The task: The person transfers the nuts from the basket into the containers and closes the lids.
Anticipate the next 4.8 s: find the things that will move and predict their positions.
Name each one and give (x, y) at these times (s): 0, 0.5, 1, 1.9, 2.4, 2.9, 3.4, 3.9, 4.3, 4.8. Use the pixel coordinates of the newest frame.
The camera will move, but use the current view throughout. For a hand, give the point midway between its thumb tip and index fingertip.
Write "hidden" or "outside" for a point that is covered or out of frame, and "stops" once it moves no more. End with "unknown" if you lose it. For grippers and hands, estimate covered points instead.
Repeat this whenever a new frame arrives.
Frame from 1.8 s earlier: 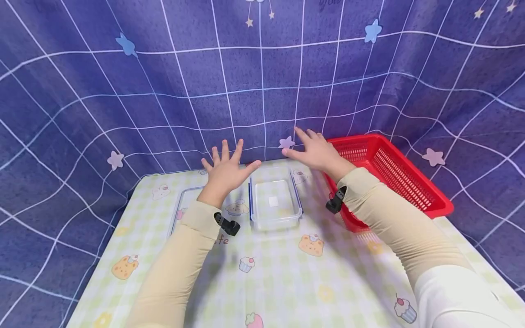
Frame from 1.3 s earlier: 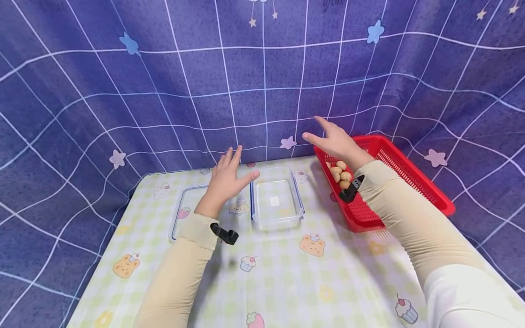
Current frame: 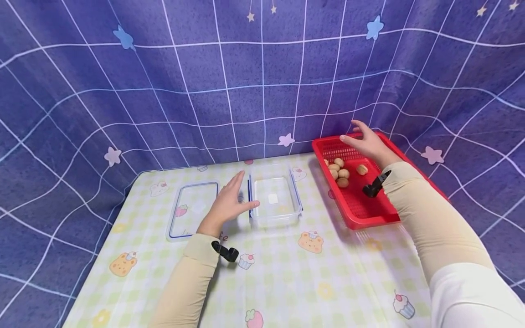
left hand: (246, 186) (246, 190) (247, 193) stops
right hand: (341, 129) (347, 137) (352, 143) (353, 156) (354, 160) (354, 165) (354, 170) stops

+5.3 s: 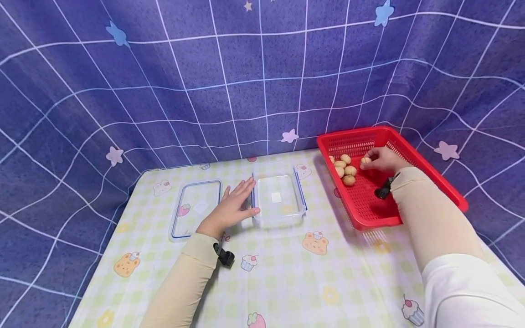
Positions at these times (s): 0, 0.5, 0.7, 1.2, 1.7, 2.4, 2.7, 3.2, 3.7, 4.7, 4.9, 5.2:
tan walnut: (365, 163) (364, 155) (363, 151) (362, 147) (354, 143) (336, 138) (329, 137) (317, 137) (306, 137) (282, 147) (280, 149) (276, 153)
right hand: (358, 164) (356, 157) (354, 154) (352, 150) (346, 146) (327, 140) (319, 138) (307, 139) (296, 139) (274, 148) (271, 151) (267, 154)

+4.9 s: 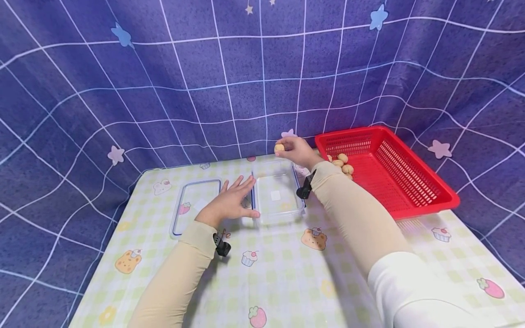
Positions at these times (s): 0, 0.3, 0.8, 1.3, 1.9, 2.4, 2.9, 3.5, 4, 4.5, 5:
tan walnut: (279, 148) (276, 152) (270, 158) (267, 162) (265, 163) (261, 165) (261, 162) (260, 164) (264, 201) stops
right hand: (271, 150) (267, 153) (261, 159) (258, 163) (255, 165) (252, 166) (252, 164) (251, 165) (251, 160) (260, 146) (282, 134)

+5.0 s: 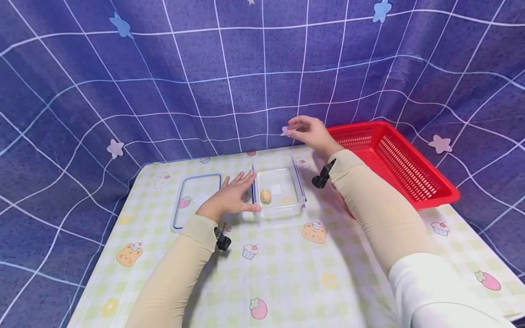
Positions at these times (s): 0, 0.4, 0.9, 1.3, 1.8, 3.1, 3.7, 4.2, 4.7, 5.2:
tan walnut: (347, 164) (347, 164) (347, 164) (347, 164) (347, 164) (347, 164) (347, 164) (347, 164) (350, 158) (350, 153)
right hand: (283, 129) (300, 127) (322, 127) (333, 132) (342, 141) (345, 157) (342, 164) (342, 165) (344, 158) (346, 152)

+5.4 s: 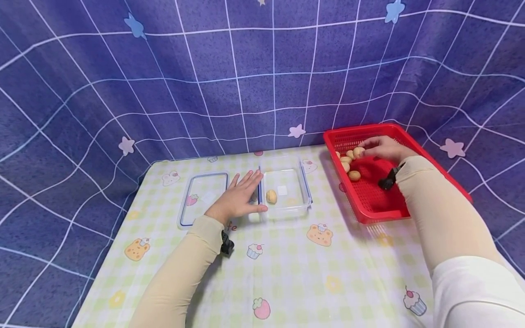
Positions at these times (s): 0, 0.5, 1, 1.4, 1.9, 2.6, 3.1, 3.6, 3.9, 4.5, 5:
tan walnut: (358, 152) (356, 147) (347, 143) (341, 139) (333, 133) (318, 133) (307, 137) (293, 141) (286, 144) (271, 150) (265, 152)
right hand: (355, 152) (351, 147) (345, 141) (337, 137) (329, 132) (314, 132) (303, 135) (290, 139) (283, 142) (269, 148) (264, 150)

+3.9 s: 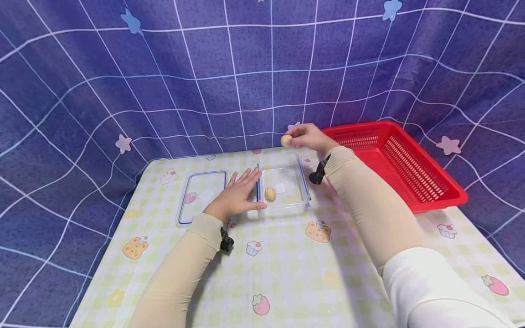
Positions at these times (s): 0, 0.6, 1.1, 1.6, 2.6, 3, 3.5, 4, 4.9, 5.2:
tan walnut: (286, 140) (272, 146) (267, 149) (292, 201) stops
right hand: (281, 140) (267, 145) (262, 148) (262, 145) (286, 124) (310, 121) (332, 126) (342, 133) (349, 157) (348, 160)

